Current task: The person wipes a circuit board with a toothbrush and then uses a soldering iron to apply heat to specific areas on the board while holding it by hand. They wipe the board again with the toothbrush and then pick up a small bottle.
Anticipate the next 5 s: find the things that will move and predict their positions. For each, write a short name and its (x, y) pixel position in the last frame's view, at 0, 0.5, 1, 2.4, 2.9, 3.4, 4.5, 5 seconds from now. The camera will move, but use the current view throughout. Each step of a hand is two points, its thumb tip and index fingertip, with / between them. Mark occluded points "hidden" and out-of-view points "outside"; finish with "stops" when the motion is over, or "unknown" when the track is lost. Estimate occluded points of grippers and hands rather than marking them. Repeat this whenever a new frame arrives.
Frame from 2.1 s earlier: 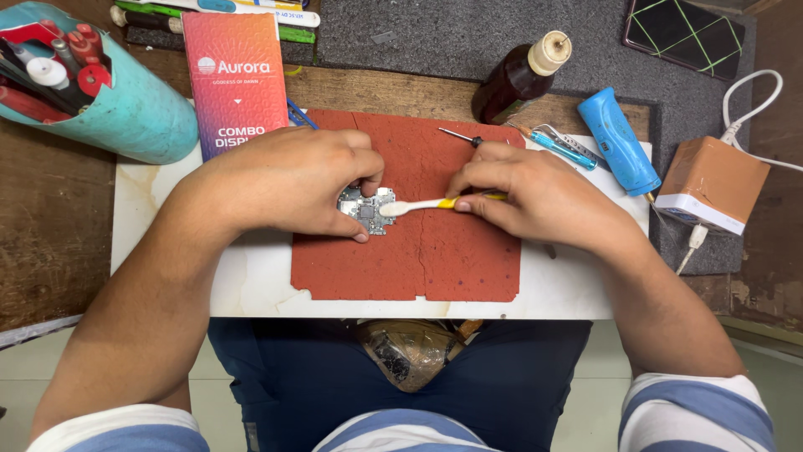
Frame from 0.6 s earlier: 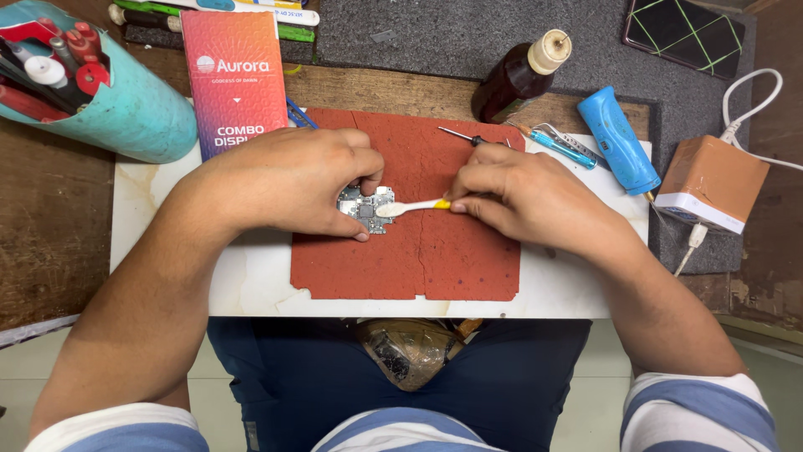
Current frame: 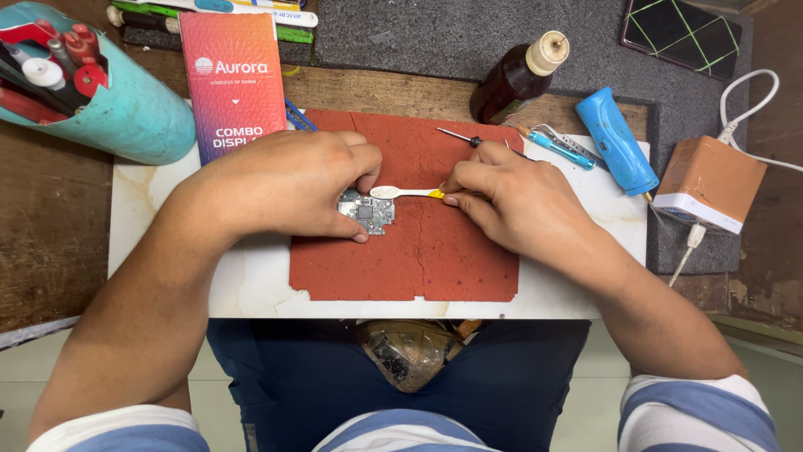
yellow and white toothbrush: (438, 193) (447, 190) (435, 206) (442, 157) stops
blue cordless soldering iron: (619, 146) (619, 146) (619, 146) (614, 136) (674, 149) (546, 145) (524, 153) (551, 165)
left hand: (355, 234)/(359, 185) (357, 234)/(358, 187) (358, 237)/(357, 186) (392, 169)/(367, 141) (389, 163)/(372, 138) (402, 190)/(412, 157) (369, 199)/(340, 186) (358, 221)/(337, 192)
right hand: (452, 202)/(455, 191) (458, 198)/(461, 187) (446, 216)/(448, 202) (585, 140)/(629, 107) (639, 149)/(689, 107) (590, 150)/(596, 102) (475, 177)/(479, 140) (498, 184)/(527, 144)

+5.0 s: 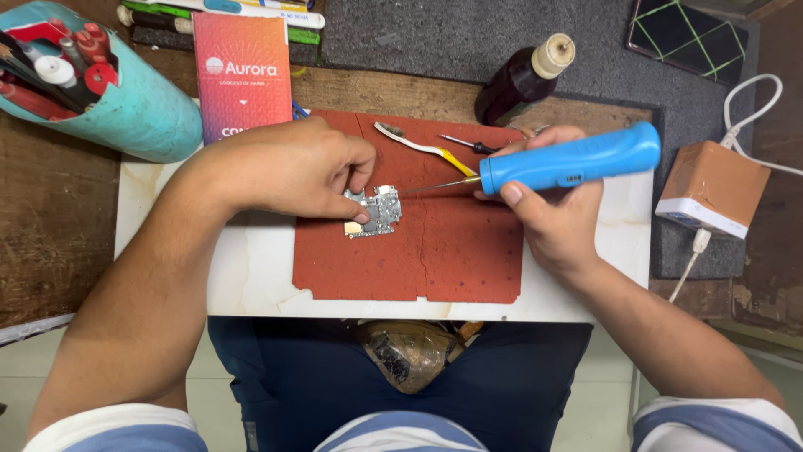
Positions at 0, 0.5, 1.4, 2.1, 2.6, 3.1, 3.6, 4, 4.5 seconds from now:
blue cordless soldering iron: (558, 166) (566, 180) (555, 159) (558, 150) (555, 154) stops
left hand: (364, 220)/(343, 191) (356, 216)/(351, 186) (360, 224)/(363, 190) (358, 226)/(359, 196) stops
right hand: (504, 185)/(534, 145) (507, 202)/(538, 157) (507, 177)/(528, 139) (519, 175)/(538, 133) (510, 177)/(535, 139) (507, 171)/(534, 138) stops

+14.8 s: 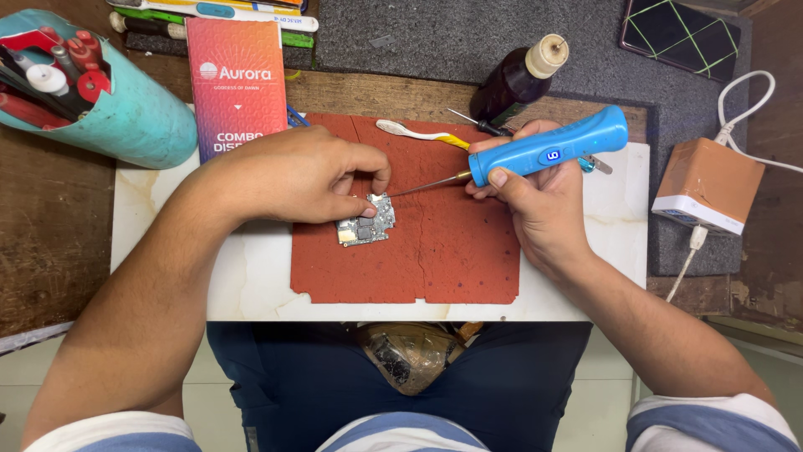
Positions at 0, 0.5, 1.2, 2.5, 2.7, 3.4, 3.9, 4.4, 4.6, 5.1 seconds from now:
left hand: (366, 209)/(368, 193) (365, 209)/(367, 192) (367, 210)/(366, 192) (368, 225)/(375, 190) stops

